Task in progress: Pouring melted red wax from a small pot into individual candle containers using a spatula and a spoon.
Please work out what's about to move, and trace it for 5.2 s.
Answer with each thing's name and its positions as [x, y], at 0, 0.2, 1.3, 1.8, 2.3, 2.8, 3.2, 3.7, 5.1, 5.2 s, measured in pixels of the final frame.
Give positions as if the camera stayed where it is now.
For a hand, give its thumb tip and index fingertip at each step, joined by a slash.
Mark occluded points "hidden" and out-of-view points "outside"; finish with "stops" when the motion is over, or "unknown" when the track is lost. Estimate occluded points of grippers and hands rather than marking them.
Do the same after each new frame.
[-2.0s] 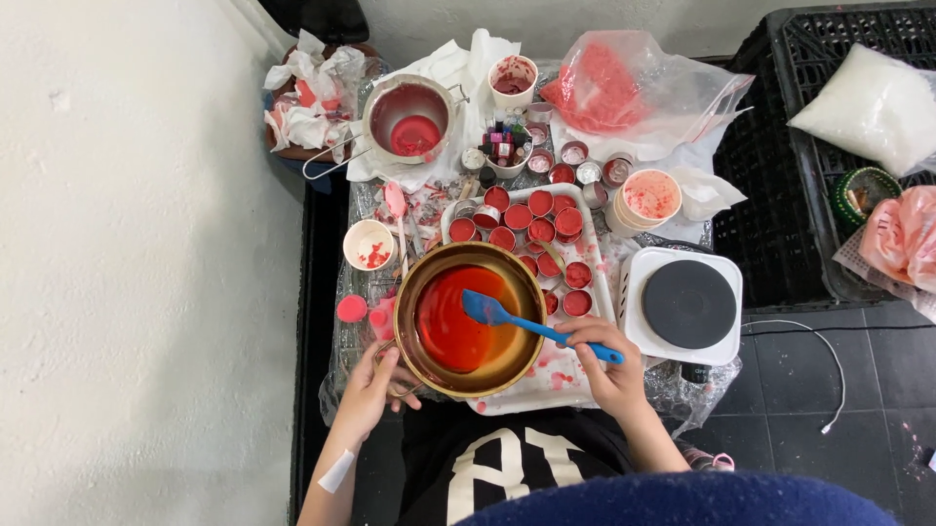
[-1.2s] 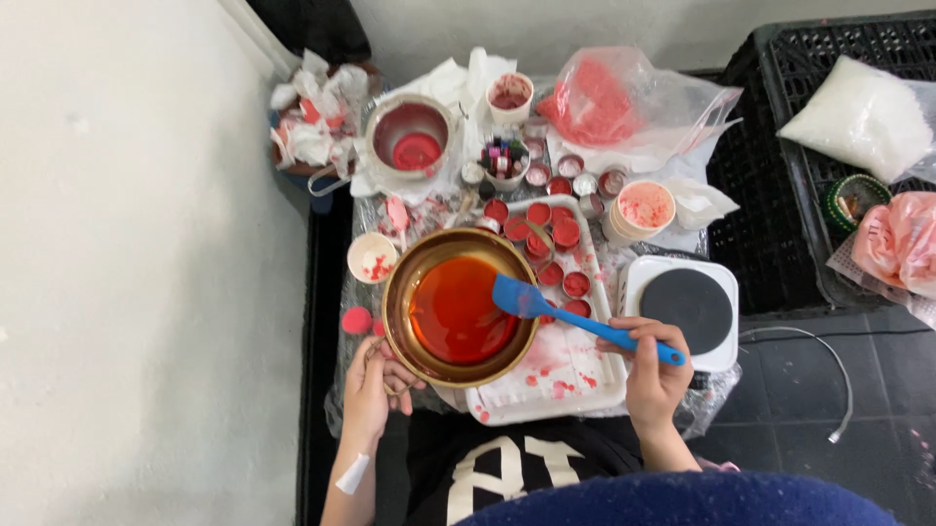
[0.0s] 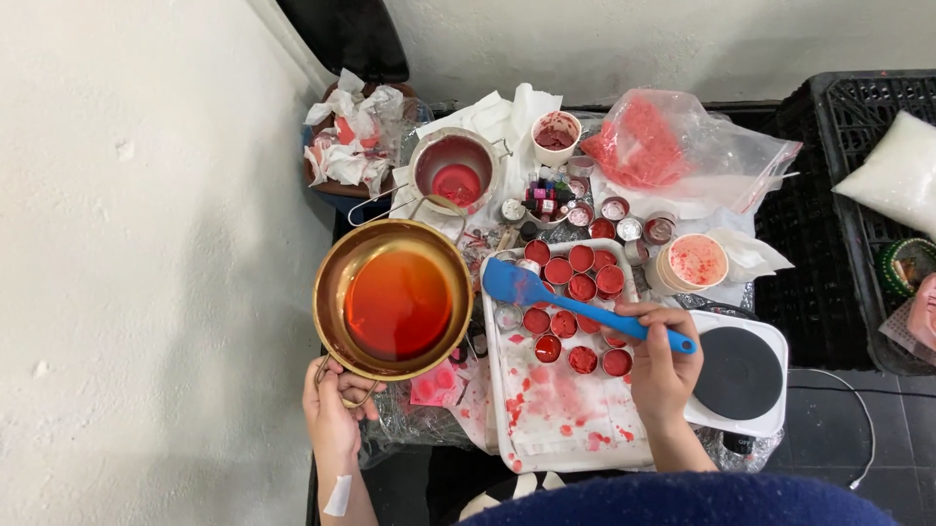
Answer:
gold two-handled pot: [393, 300] [414, 302] [403, 294] [357, 295] [349, 302] [349, 308] [360, 304] [389, 301] [430, 309] [433, 310]
blue silicone spatula: [585, 310] [544, 324] [599, 307] [501, 295] [467, 305] [467, 305] [467, 305] [467, 305] hidden hidden
long pale pink spoon: [433, 263] [433, 263] [433, 263] [433, 263] [433, 263] [432, 267] [456, 261] [624, 320] [690, 375] [683, 360]
left hand: [327, 369]/[343, 365] [340, 365]/[361, 363] [336, 360]/[353, 357] [301, 376]/[313, 371] [291, 383]/[305, 376] [289, 389]/[304, 384] [299, 385]/[316, 378] [324, 380]/[341, 372] [365, 386]/[381, 380] [367, 385]/[384, 380]
right hand: [656, 328]/[645, 321] [593, 364]/[590, 354] [658, 325]/[642, 318] [504, 359]/[508, 321] [456, 329]/[462, 305] [447, 254]/[444, 252] [474, 243]/[472, 233] [625, 317]/[660, 294] [711, 363]/[691, 360] [699, 351]/[689, 352]

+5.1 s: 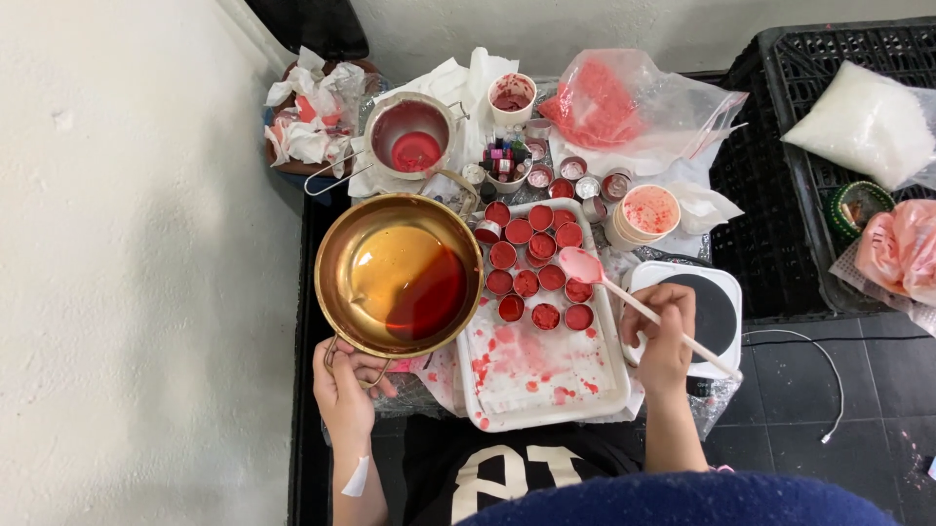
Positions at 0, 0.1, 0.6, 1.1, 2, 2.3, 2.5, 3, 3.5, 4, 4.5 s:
gold two-handled pot: [398, 275] [401, 275] [420, 275] [437, 275] [436, 270] [438, 270] [438, 269] [437, 270] [437, 271] [439, 271] [451, 269]
long pale pink spoon: [648, 313] [641, 301] [532, 288] [537, 298] [590, 292] [598, 298] [600, 297] [593, 301] [597, 299] [582, 289] [550, 301]
left hand: [338, 352]/[353, 347] [339, 352]/[356, 346] [355, 345]/[374, 334] [369, 342]/[389, 334] [373, 339]/[390, 329] [376, 339]/[390, 326] [378, 339]/[392, 325] [375, 340]/[392, 328] [374, 342]/[388, 333] [378, 340]/[392, 330] [387, 338]/[400, 324]
right hand: [670, 302]/[651, 302] [659, 293]/[650, 295] [568, 309]/[572, 296] [572, 291]/[564, 291] [635, 281]/[620, 285] [643, 288]/[629, 290] [643, 288]/[630, 291] [627, 299]/[616, 296] [637, 294]/[624, 295] [626, 285]/[613, 284] [582, 292]/[573, 292]

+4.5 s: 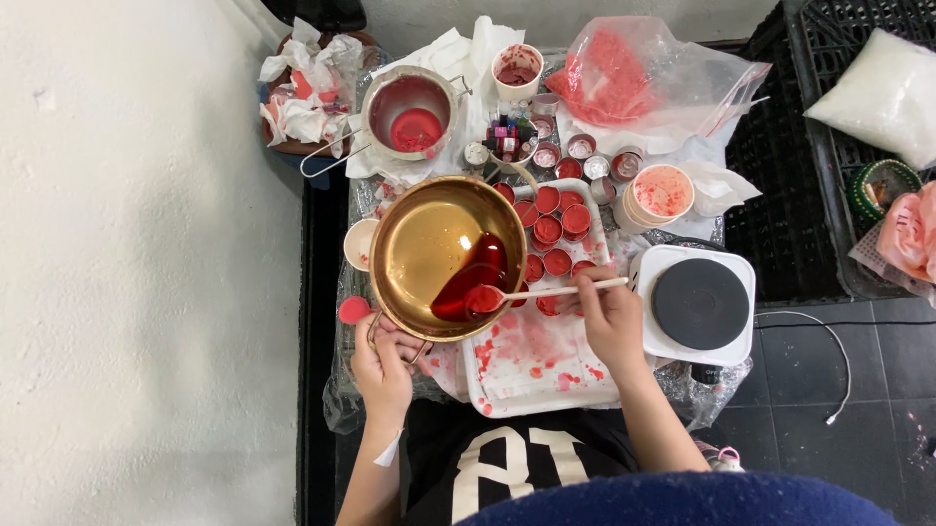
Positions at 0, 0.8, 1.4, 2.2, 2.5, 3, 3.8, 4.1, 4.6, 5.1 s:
gold two-handled pot: [448, 259] [495, 248] [495, 248] [499, 245] [501, 243] stops
long pale pink spoon: [548, 292] [644, 304] [640, 314] [604, 278] [609, 285] [643, 300] [644, 312] [645, 304] [611, 281] [631, 291]
left hand: [383, 330]/[396, 314] [425, 310]/[437, 305] [425, 309]/[437, 302] [425, 307]/[438, 303] [425, 306]/[438, 299] stops
right hand: [582, 281]/[573, 280] [694, 304]/[678, 302] [690, 321]/[672, 317] [642, 277]/[626, 277] [657, 281]/[638, 281] [696, 299]/[674, 299] [688, 322]/[671, 315] [693, 312]/[676, 307] [649, 280]/[634, 278] [683, 291]/[663, 290]

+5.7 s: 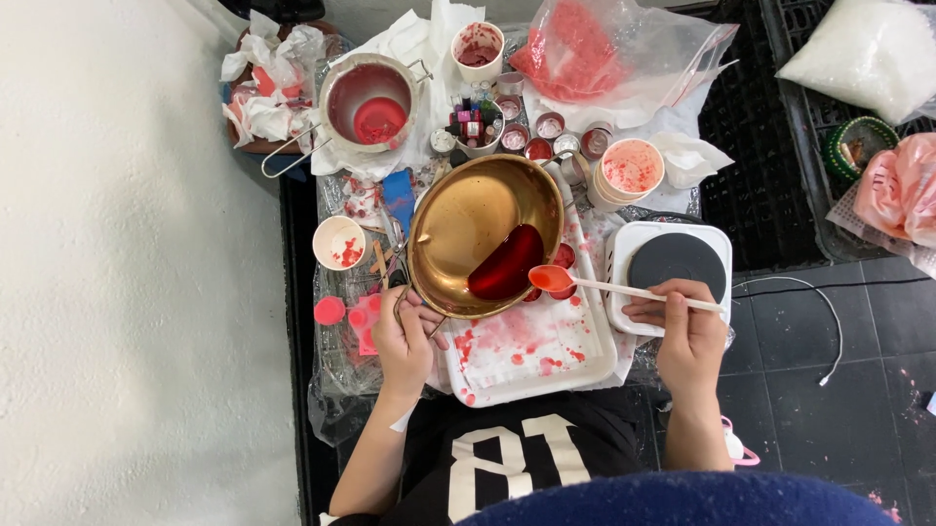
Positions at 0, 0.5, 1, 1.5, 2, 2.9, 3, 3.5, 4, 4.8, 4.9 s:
long pale pink spoon: [624, 289] [623, 297] [609, 274] [590, 275] [617, 285] [629, 297] [629, 296] [600, 271] [603, 274] [625, 293] [626, 293]
right hand: [675, 292]/[658, 290] [670, 304]/[654, 297] [649, 282]/[638, 276] [636, 271]/[619, 271] [669, 285]/[650, 285] [679, 304]/[660, 298] [679, 304]/[661, 297] [638, 275]/[627, 269] [652, 268]/[634, 268] [679, 294]/[660, 291] [679, 297]/[659, 292]

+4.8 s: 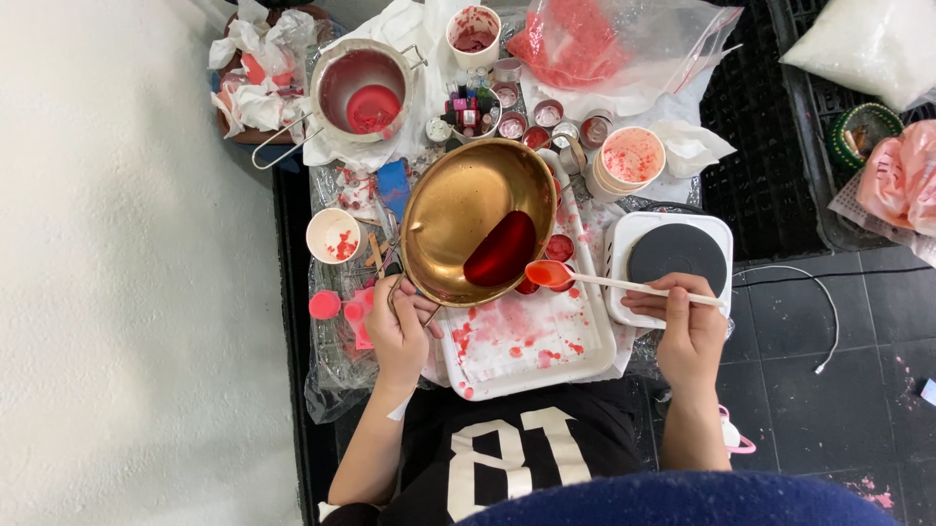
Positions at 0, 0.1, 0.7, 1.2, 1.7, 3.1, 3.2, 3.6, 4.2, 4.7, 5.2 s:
gold two-handled pot: [478, 222] [478, 223] [479, 222] [479, 223] [482, 223] [478, 223] [478, 224] [489, 217] [533, 215] [546, 215] [532, 219]
long pale pink spoon: [623, 285] [624, 285] [628, 295] [628, 294] [599, 269] [620, 282] [620, 282] [636, 277] [637, 265] [653, 276] [640, 275]
left hand: [401, 291]/[413, 289] [401, 291]/[414, 289] [401, 292]/[414, 288] [402, 291]/[415, 286] [404, 293]/[417, 288] [401, 293]/[414, 289] [400, 293]/[413, 289] [408, 286]/[419, 281] [440, 278]/[453, 271] [450, 275]/[462, 263] [436, 274]/[452, 271]
right hand: [678, 286]/[658, 284] [678, 289]/[658, 284] [678, 301]/[659, 294] [672, 302]/[654, 295] [640, 279]/[627, 270] [676, 286]/[655, 282] [679, 283]/[656, 281] [692, 282]/[672, 277] [679, 277]/[667, 267] [708, 280]/[685, 274] [678, 292]/[670, 285]

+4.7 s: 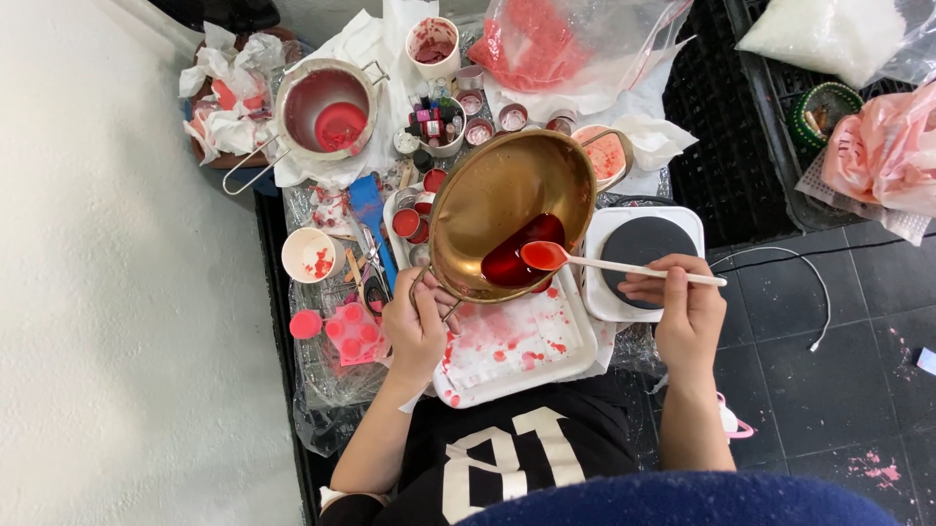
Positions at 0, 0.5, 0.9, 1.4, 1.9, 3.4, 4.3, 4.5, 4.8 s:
gold two-handled pot: [512, 216] [499, 221] [465, 229] [449, 237] [451, 240] [353, 246] [330, 252] stops
long pale pink spoon: [623, 267] [607, 268] [554, 295] [563, 276] [547, 286] [545, 263] [557, 259] [516, 263] [455, 261]
left hand: [422, 283]/[434, 271] [409, 284]/[425, 279] [386, 298]/[400, 297] [373, 309]/[388, 307] [372, 311]/[388, 307] [293, 338]/[312, 326] [283, 349]/[297, 338] [285, 345]/[300, 335] [289, 342]/[301, 330]
right hand: [675, 267]/[654, 263] [645, 282]/[637, 275] [581, 302]/[577, 298] [587, 278]/[579, 277] [579, 290]/[576, 288] [595, 265]/[589, 262] [606, 258]/[599, 256] [571, 260]/[561, 254] [500, 266]/[492, 256]

